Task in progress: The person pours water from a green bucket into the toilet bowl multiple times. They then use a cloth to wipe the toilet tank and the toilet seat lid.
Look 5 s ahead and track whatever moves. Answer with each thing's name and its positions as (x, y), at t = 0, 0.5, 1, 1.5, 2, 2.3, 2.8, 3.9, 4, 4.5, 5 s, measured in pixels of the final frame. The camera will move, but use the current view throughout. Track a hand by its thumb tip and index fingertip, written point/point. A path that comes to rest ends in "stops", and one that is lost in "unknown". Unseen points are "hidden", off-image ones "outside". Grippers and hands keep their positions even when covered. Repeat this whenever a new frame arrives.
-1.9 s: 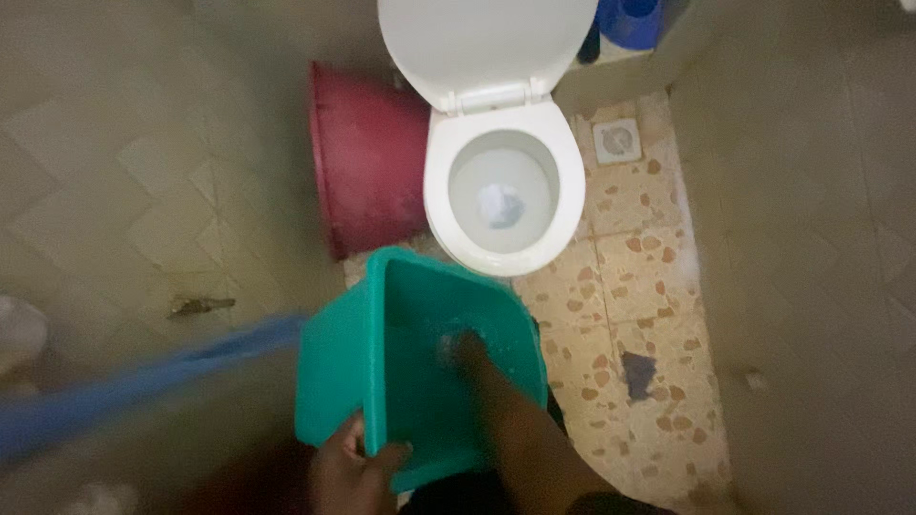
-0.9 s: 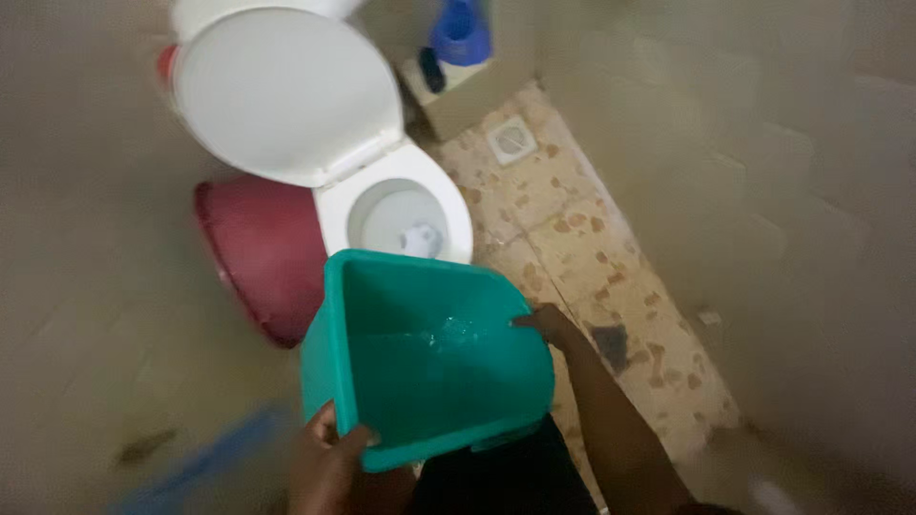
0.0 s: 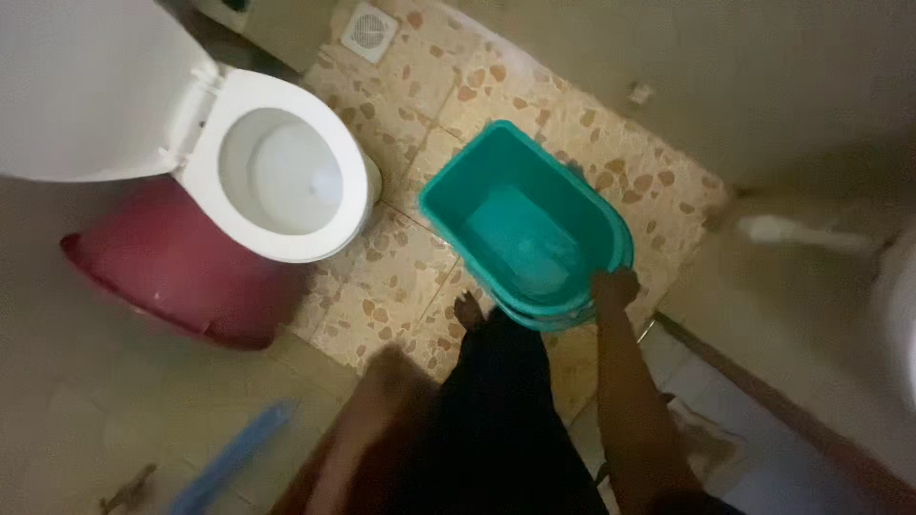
green plastic bucket: (525, 226) (552, 230) (577, 231) (577, 231) (577, 231) (577, 231) (533, 200) (495, 189) (492, 190) (486, 195) (472, 310)
orange-brown cloth: hidden hidden outside outside (551, 222) (547, 214) (522, 225) (476, 202) (479, 208) (492, 229) (501, 210)
left hand: (409, 370)/(393, 336) (457, 420)/(445, 400) (518, 377)/(513, 358) (555, 371)/(559, 357) (511, 271)/(490, 242) (511, 282)/(512, 268) (493, 239)/(500, 251) (465, 241)/(465, 240) (466, 238)/(467, 239) (458, 236)/(460, 239) (466, 243)/(467, 244)
right hand: (597, 275)/(617, 275) (606, 282)/(616, 284) outside (834, 349)/(828, 354) (582, 270)/(584, 273) (552, 236)/(555, 237) (518, 246)/(520, 246) (470, 222)/(465, 209) (476, 221)/(471, 208) (484, 235)/(483, 229) (503, 210)/(493, 202)

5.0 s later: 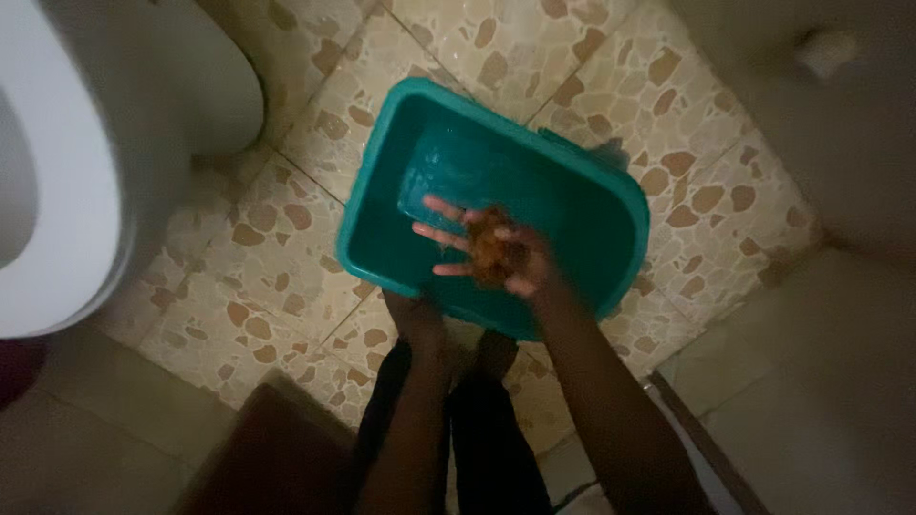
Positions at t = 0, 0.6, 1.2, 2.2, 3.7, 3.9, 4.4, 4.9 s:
orange-brown cloth: (490, 246) outside outside hidden hidden hidden hidden hidden
left hand: (409, 272)/(412, 264) (404, 465)/(530, 376) unknown
right hand: (491, 236)/(469, 215) (559, 453)/(515, 464) unknown

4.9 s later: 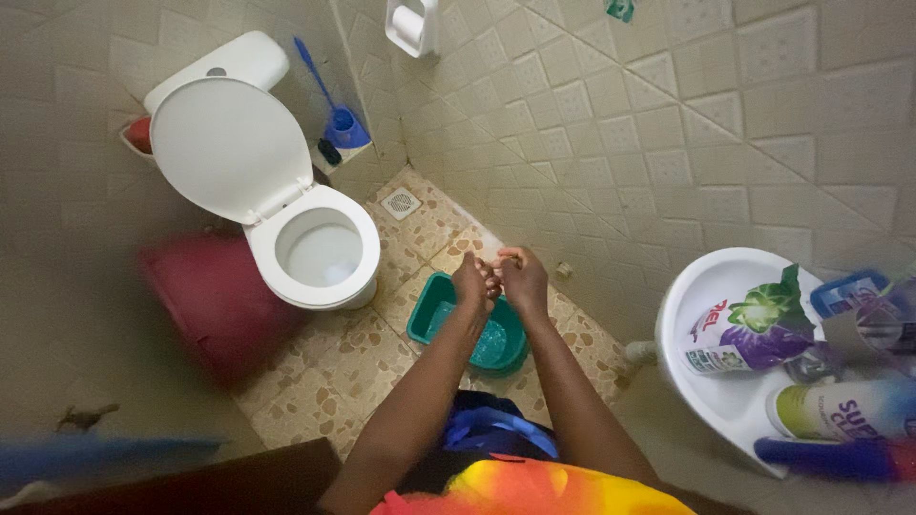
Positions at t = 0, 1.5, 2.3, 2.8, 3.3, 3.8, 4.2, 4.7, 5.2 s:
orange-brown cloth: (495, 276) (460, 267) (379, 298) (234, 256) (199, 226) (142, 111) (138, 24) (114, 50) (160, 28)
white toilet seat lid: (230, 149) (230, 149) (230, 149) (230, 149) (230, 149) (230, 149) (189, 153) (252, 204) (223, 191)
left hand: (467, 255)/(479, 268) (375, 243)/(374, 259) (366, 266)/(391, 257) (192, 242)/(213, 243) (124, 222)/(136, 216) (86, 145)/(108, 153) (122, 108)/(95, 91) (207, 158)/(198, 162) (165, 116)/(113, 108)
right hand: (506, 260)/(503, 255) (559, 252)/(557, 246) (390, 306)/(398, 290) (259, 218)/(263, 224) (240, 194)/(248, 188) (163, 33)/(173, 40) (128, 35)/(127, 10) (99, 95)/(81, 70) (163, 57)/(165, 29)

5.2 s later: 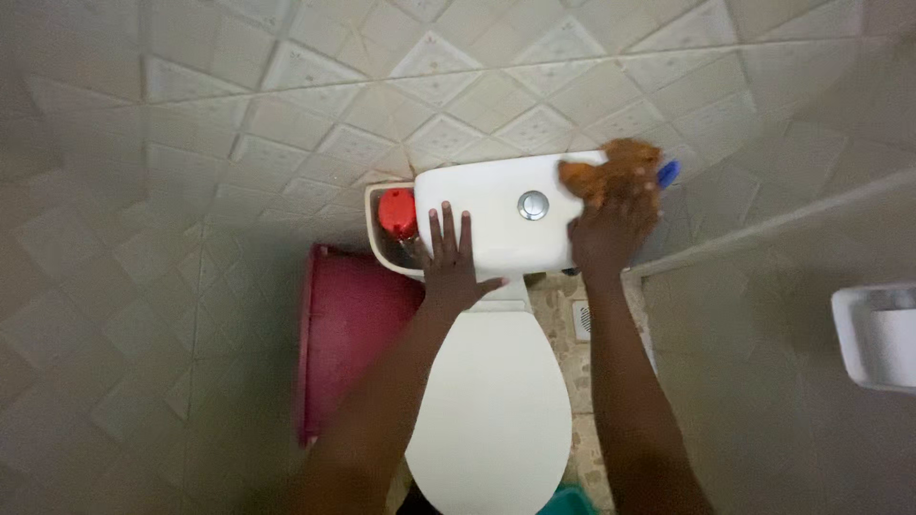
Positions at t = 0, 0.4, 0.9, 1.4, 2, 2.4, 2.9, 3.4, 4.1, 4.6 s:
orange-brown cloth: (615, 175) (575, 173) (552, 241) (480, 199) (479, 225) (433, 252) (613, 249) (532, 306) (480, 304) (549, 303)
left hand: (507, 280)/(462, 214) (509, 275)/(466, 220) (491, 274)/(460, 222) (471, 317)/(456, 274) (432, 331)/(426, 309) (445, 341)/(442, 320) (408, 250)/(360, 226) (368, 231)/(363, 228) (384, 231)/(382, 225) (398, 238)/(390, 234)
right hand: (578, 208)/(619, 177) (514, 191)/(549, 163) (592, 195)/(597, 204) (453, 217)/(459, 191) (468, 225)/(462, 217) (434, 264)/(428, 253) (640, 233)/(625, 226) (579, 275)/(575, 267) (529, 303)/(522, 282) (536, 301)/(536, 302)

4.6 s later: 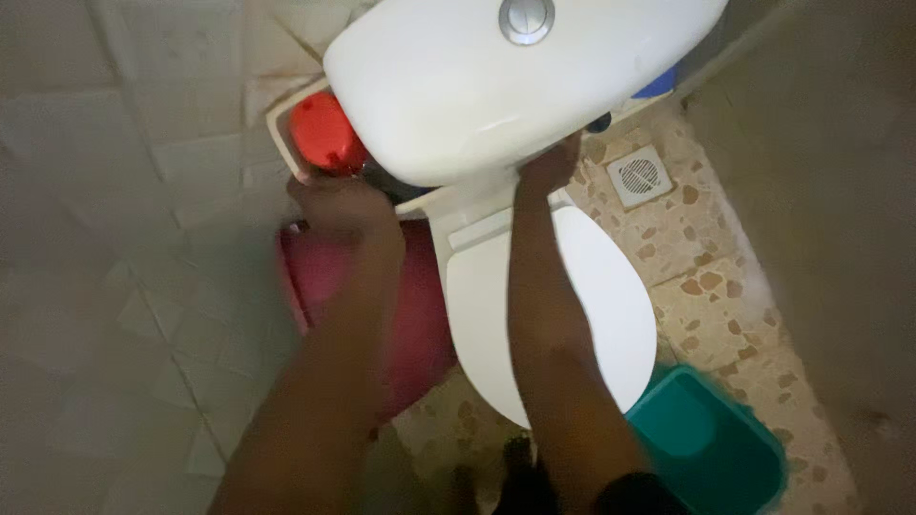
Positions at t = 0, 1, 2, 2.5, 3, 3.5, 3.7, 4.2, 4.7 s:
orange-brown cloth: (561, 150) (565, 158) (441, 227) (421, 322) (381, 242) (348, 217) (288, 220) (247, 174) (346, 217)
left hand: (310, 178)/(305, 176) (305, 184)/(304, 183) (296, 182)/(301, 179) (322, 258)/(310, 236) (391, 233)/(362, 233) (319, 229)/(326, 207) (259, 199)/(269, 173) (227, 162)/(241, 133) (288, 187)/(303, 172)
right hand: (545, 156)/(546, 158) (545, 139)/(532, 133) (428, 194)/(439, 197) (401, 289)/(417, 300) (385, 86)/(366, 62) (344, 32)/outside (358, 15)/outside outside outside

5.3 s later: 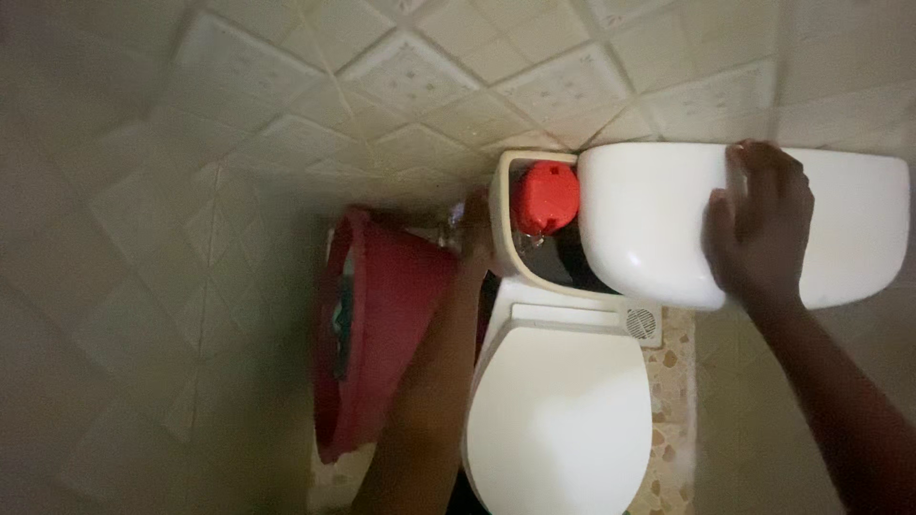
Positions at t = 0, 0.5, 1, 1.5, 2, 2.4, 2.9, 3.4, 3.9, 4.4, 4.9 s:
orange-brown cloth: (478, 212) (518, 288) (548, 334) outside (633, 451) (510, 453) (667, 443) (630, 504) (568, 399) (604, 349) (533, 359)
left hand: (478, 195)/(478, 174) (505, 241)/(519, 231) (525, 296)/(551, 286) (536, 486)/(560, 472) (539, 465)/(505, 433) (496, 507)/(481, 486) (482, 465)/(458, 453) (481, 447)/(448, 444) (481, 448)/(441, 438) (497, 445)/(447, 442) (477, 443)/(432, 442)
right hand: (714, 194)/(738, 163) (716, 196)/(739, 159) (738, 257)/(762, 220) outside/(565, 494) (634, 442)/(673, 443) (506, 508)/(507, 477) (605, 459)/(629, 436) outside/(619, 514) (552, 425)/(561, 402) (560, 345)/(577, 341) (534, 364)/(535, 362)

